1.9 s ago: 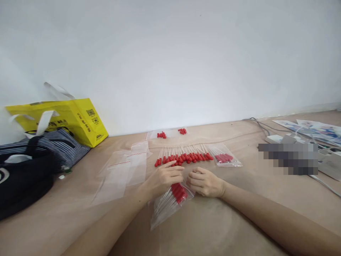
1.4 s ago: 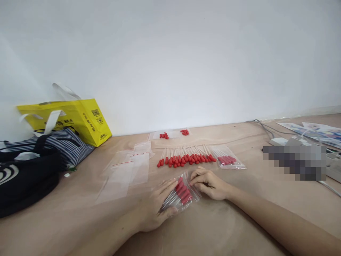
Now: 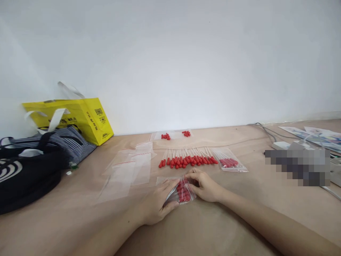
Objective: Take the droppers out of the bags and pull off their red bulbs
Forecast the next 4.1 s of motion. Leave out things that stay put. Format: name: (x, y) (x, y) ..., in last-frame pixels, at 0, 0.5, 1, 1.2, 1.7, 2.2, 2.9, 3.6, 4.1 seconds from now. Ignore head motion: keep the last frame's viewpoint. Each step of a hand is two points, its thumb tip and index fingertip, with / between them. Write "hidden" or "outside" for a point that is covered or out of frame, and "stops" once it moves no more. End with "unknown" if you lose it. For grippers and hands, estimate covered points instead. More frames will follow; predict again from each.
bunch of red-bulb droppers: hidden hidden (180, 185) (183, 182) (209, 157) (172, 169) (164, 158) stops
left hand: (177, 204)/(181, 182) (179, 204)/(181, 181) (179, 205)/(181, 180) (179, 203)/(180, 180) (177, 197)/(178, 178) (178, 167)/(177, 170) (171, 153)/(168, 153) (176, 206)/(179, 184) (178, 206)/(180, 184)
right hand: (188, 187)/(184, 185) (187, 192)/(187, 185) (187, 192)/(185, 187) (187, 185)/(188, 182) (218, 157)/(219, 155) (183, 186)/(176, 185) (202, 185)/(196, 185) (192, 187)/(191, 189) (190, 203)/(184, 196)

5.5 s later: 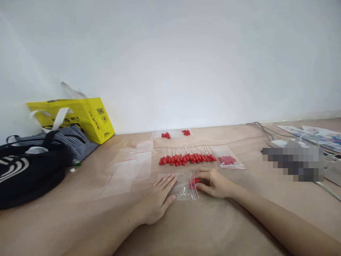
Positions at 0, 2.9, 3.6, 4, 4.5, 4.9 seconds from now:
clear zip bag: (178, 187) (174, 186) (174, 186) (175, 185) (175, 188) (135, 166)
bunch of red-bulb droppers: (188, 185) (158, 158) stops
left hand: (175, 197)/(179, 179) (164, 152)/(162, 155) (159, 158)/(156, 161) (165, 169)/(166, 171) (171, 171)/(171, 168) (128, 164)/(128, 158)
right hand: (197, 186)/(190, 183) (199, 181)/(192, 178) (199, 182)/(192, 180) (193, 180)/(199, 186) (193, 178)/(194, 181) (197, 174)/(195, 170)

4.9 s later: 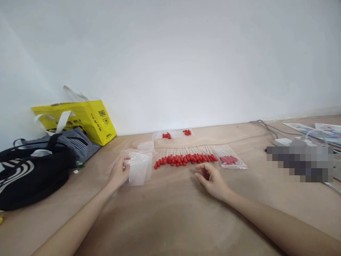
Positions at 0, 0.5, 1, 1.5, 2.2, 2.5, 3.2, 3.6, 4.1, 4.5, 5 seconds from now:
clear zip bag: (230, 158) (230, 158) (220, 168) (208, 180) (176, 187) (176, 186) (177, 193) stops
left hand: (129, 165)/(129, 159) (145, 170)/(146, 162) (143, 167)/(143, 162) (152, 172)/(154, 167) (181, 202)/(186, 184) (182, 201)/(187, 185) (188, 179)/(194, 181) (187, 180)/(192, 182) (191, 180)/(191, 183) (189, 179)/(190, 183) (189, 178)/(192, 181)
right hand: (197, 175)/(196, 171) (214, 154)/(214, 154) unknown

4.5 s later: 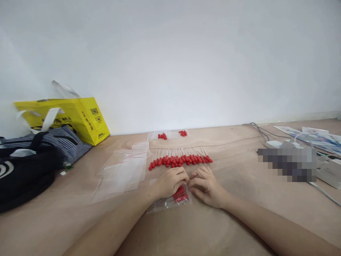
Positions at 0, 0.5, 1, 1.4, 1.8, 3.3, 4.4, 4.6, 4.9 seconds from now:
clear zip bag: (171, 197) (171, 197) (171, 197) (172, 198) (172, 198) (177, 189) stops
bunch of red-bulb droppers: hidden hidden hidden hidden hidden (183, 191) (201, 182) (205, 176) (206, 174)
left hand: (184, 181)/(186, 185) (184, 179)/(187, 183) (187, 183)/(186, 189) (187, 186)/(186, 194) (184, 185)/(182, 191) (174, 202)/(177, 183) stops
right hand: (194, 188)/(190, 188) (194, 186)/(192, 191) (194, 187)/(191, 192) (194, 188)/(190, 196) (191, 191)/(187, 190) (191, 201)/(191, 189) (206, 187)/(205, 181) (212, 180)/(208, 174) (213, 171)/(213, 170)

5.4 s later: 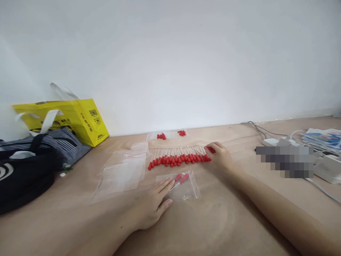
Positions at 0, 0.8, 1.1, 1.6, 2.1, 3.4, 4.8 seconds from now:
bunch of red-bulb droppers: (177, 182) (177, 182) (177, 182) (175, 185) (175, 185) (208, 184) (155, 156)
right hand: (207, 148)/(206, 150) (202, 156)/(201, 153) (208, 156)/(208, 155) (192, 182)/(191, 182) (187, 186)/(187, 179) (217, 189)/(215, 184) (196, 175)/(196, 176)

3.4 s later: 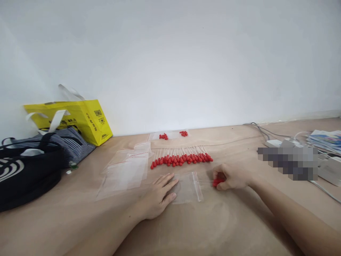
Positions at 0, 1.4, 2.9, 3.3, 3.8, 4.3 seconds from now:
clear zip bag: (182, 188) (179, 188) (127, 170) (121, 180) (116, 183) (116, 183)
bunch of red-bulb droppers: (210, 183) (157, 155) (158, 158) stops
left hand: (176, 195)/(180, 181) (164, 155)/(158, 153) (120, 160)/(119, 163) (136, 170)/(137, 161) (166, 199)/(174, 183) (173, 193)/(178, 182)
right hand: (219, 189)/(216, 184) (198, 174)/(197, 176) (195, 183)/(193, 182) (193, 186)/(192, 183) (197, 189)/(190, 173) (193, 167)/(191, 163)

